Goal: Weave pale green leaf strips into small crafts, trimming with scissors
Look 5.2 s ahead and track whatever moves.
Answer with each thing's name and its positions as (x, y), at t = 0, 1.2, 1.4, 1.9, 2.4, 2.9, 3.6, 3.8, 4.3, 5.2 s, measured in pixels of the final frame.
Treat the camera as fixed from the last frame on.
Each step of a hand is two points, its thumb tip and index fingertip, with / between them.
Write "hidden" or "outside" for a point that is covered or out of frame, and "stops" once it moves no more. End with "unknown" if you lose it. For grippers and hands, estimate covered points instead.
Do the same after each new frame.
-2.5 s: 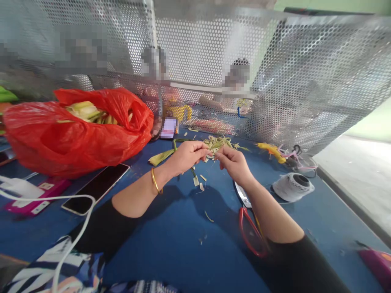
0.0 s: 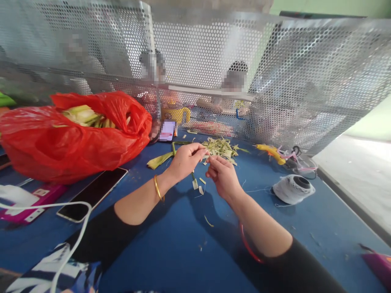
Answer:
pale green leaf strip bundle: (199, 155) (208, 169) (198, 168) (188, 183) (179, 199) (184, 204) (188, 210) (187, 210) (187, 209) (188, 213)
left hand: (206, 150)/(208, 155) (206, 168)/(207, 175) (214, 163)/(213, 170) (200, 163)/(202, 166) (183, 174)/(187, 175) (186, 180)/(185, 176) (188, 188)/(185, 183) (188, 188)/(186, 184) (188, 186)/(185, 181) (188, 187)/(190, 188)
right hand: (209, 156)/(208, 163) (214, 161)/(220, 170) (219, 158)/(222, 164) (204, 166)/(207, 173) (181, 184)/(181, 187) (181, 184)/(189, 191) (183, 189)/(191, 193) (182, 192)/(190, 195) (186, 191)/(187, 191) (192, 187)/(187, 185)

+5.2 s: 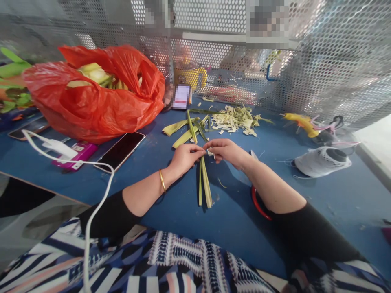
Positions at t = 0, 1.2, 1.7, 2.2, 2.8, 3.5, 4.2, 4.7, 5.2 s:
pale green leaf strip bundle: (203, 176) (210, 182) (211, 187) (210, 191) (209, 190) (209, 190) (210, 188) stops
left hand: (204, 153)/(206, 154) (205, 154)/(206, 156) (210, 161)/(210, 164) (212, 165)/(214, 167) (212, 159)/(211, 163) (215, 158)/(212, 163) (213, 163)/(211, 161) (206, 158)/(211, 161) (209, 157)/(211, 161)
right hand: (208, 153)/(203, 151) (212, 157)/(211, 154) (209, 159)/(210, 163) (205, 149)/(211, 154) (209, 154)/(215, 158) (212, 161)/(217, 167) (215, 160)/(214, 157) (213, 160)/(210, 158) (213, 162)/(212, 163)

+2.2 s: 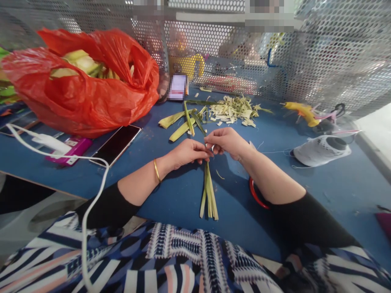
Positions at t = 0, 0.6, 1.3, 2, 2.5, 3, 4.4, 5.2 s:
pale green leaf strip bundle: (208, 182) (207, 182) (207, 181) (207, 180) (208, 178) (208, 177) (208, 177) (208, 174)
left hand: (209, 157)/(212, 158) (210, 150)/(209, 155) (212, 150)/(209, 155) (211, 154)/(209, 153) (204, 150)/(209, 152) (206, 149)/(208, 152) (204, 148)/(201, 151) (207, 145)/(205, 147)
right hand: (202, 141)/(208, 145) (207, 146)/(213, 150) (210, 152)/(214, 158) (213, 152)/(212, 149) (211, 152)/(208, 149) (210, 154)/(210, 154) (224, 162)/(223, 161) (210, 153)/(214, 153)

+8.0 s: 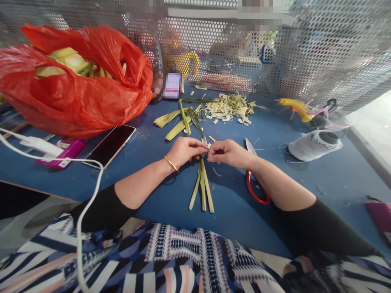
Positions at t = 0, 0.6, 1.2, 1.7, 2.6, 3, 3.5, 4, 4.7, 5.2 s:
pale green leaf strip bundle: (202, 175) (202, 175) (203, 174) (201, 173) (203, 171) (203, 170) (204, 173) (202, 175) (199, 163) (192, 148)
left hand: (207, 151)/(207, 150) (205, 153)/(208, 150) (201, 150)/(206, 146) (200, 147)/(205, 147) (198, 143)/(197, 146) (195, 143)/(192, 148) (203, 139)/(197, 145) (203, 141)/(199, 148) (221, 146)/(214, 144) (220, 121)/(214, 125)
right hand: (208, 159)/(210, 161) (208, 155)/(201, 147) (204, 154)/(203, 149) (203, 152)/(201, 147) (215, 160)/(216, 158) (210, 151)/(212, 153) (204, 152)/(210, 153) (201, 152)/(203, 148) (212, 134)/(213, 141) (224, 124)/(221, 129)

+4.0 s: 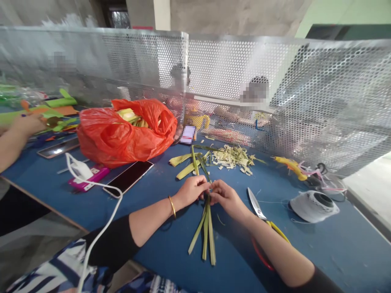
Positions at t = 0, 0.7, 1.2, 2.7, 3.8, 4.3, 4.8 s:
pale green leaf strip bundle: (206, 219) (205, 206) (200, 190) (197, 182) (204, 172) (209, 175) (201, 177)
scissors with red and yellow handles: (265, 225) (265, 225) (265, 225) (267, 219) (243, 223) (243, 223) (243, 217)
left hand: (210, 185)/(205, 191) (225, 192)/(219, 189) (225, 171)/(220, 173) (221, 169)/(217, 171) (216, 172)/(220, 173) (217, 175)/(216, 181) (221, 171)/(215, 173)
right hand: (208, 195)/(209, 191) (218, 181)/(219, 187) (228, 174)/(226, 177) (265, 224)/(264, 212) (256, 208)/(225, 214) (251, 205)/(223, 213) (231, 212)/(232, 215)

